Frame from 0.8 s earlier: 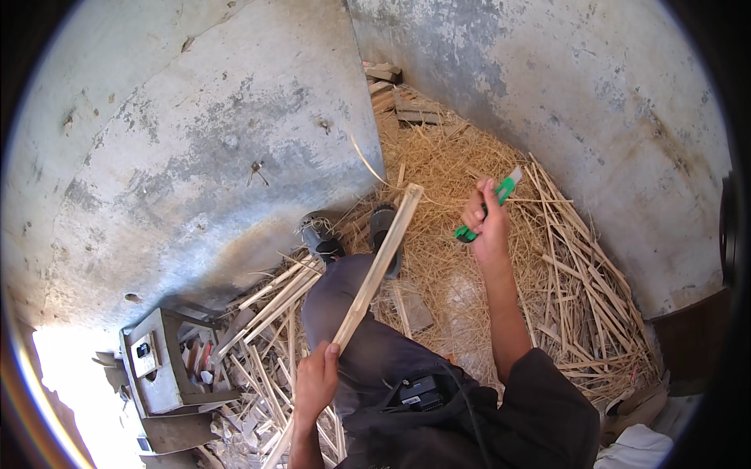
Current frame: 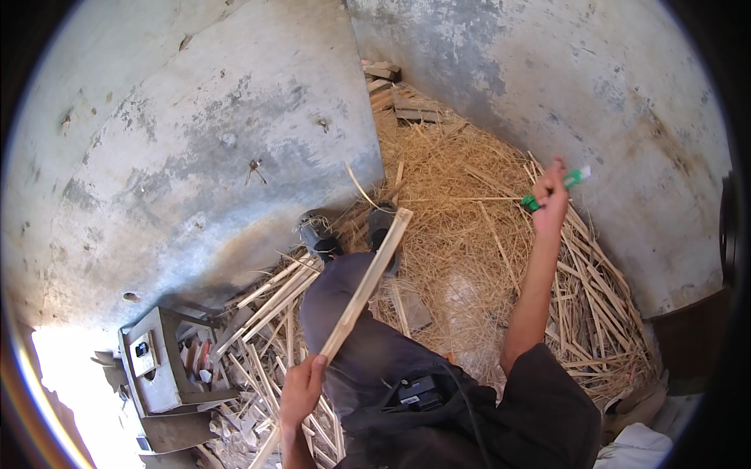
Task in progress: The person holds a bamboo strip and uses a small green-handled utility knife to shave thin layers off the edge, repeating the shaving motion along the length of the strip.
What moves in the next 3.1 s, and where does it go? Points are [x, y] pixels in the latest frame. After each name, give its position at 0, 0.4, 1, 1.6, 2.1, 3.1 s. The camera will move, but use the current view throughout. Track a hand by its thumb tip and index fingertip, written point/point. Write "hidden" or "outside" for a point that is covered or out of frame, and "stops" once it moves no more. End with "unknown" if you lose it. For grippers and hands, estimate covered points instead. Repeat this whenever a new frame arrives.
long flat bamboo strip: [329, 349] [308, 340] [323, 346] [302, 344] [234, 299] [342, 149]
green utility knife: [556, 189] [491, 204] [463, 211] [480, 210] [413, 274] [405, 272]
thin bamboo shaving: [440, 200] [486, 199] stops
left hand: [320, 356]/[322, 371] [307, 343]/[299, 351] [324, 349]/[313, 353] [312, 339]/[303, 342] [311, 287]/[291, 280] [402, 302]/[389, 269]
right hand: [554, 170]/[558, 160] [465, 202]/[470, 184] [450, 196]/[441, 211] [472, 206]/[479, 200] [395, 289]/[398, 268] [378, 275]/[374, 271]

